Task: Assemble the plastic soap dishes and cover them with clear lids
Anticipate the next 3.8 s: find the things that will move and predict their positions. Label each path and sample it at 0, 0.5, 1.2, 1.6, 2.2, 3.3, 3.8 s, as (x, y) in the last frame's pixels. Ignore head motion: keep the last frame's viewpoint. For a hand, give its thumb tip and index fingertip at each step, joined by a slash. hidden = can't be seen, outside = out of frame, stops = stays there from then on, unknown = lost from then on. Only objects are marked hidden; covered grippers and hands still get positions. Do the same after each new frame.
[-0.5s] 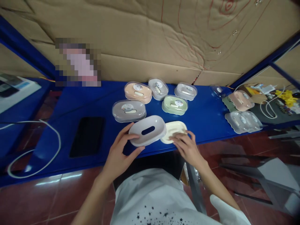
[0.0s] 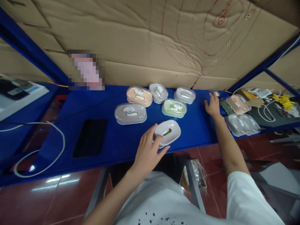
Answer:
pale grey slotted soap tray: (167, 133) (156, 133) (161, 136) (155, 137) (149, 133) stops
clear oval lid with sticker: (216, 94) (206, 104) (160, 134) (149, 136) (144, 133) (150, 129) (152, 127)
peach scalloped soap dish: (239, 104) (239, 104) (239, 104) (239, 104) (239, 104) (239, 104) (222, 92)
green scalloped soap dish: (226, 107) (226, 107) (226, 107) (226, 107) (226, 107) (226, 107) (220, 100)
grey scalloped soap dish: (236, 125) (236, 125) (236, 125) (236, 125) (236, 125) (236, 125) (220, 118)
grey scalloped soap dish: (250, 124) (250, 124) (250, 124) (250, 124) (250, 124) (249, 122) (228, 111)
left hand: (166, 145)/(163, 139) (151, 146)/(150, 139) (152, 148)/(151, 131) (150, 149)/(147, 132) (144, 145)/(138, 128) stops
right hand: (206, 101)/(209, 93) (202, 110)/(204, 104) (165, 148)/(163, 135) (163, 151)/(158, 137) (178, 124)/(180, 110) (251, 107)/(259, 108) (224, 105)/(231, 99)

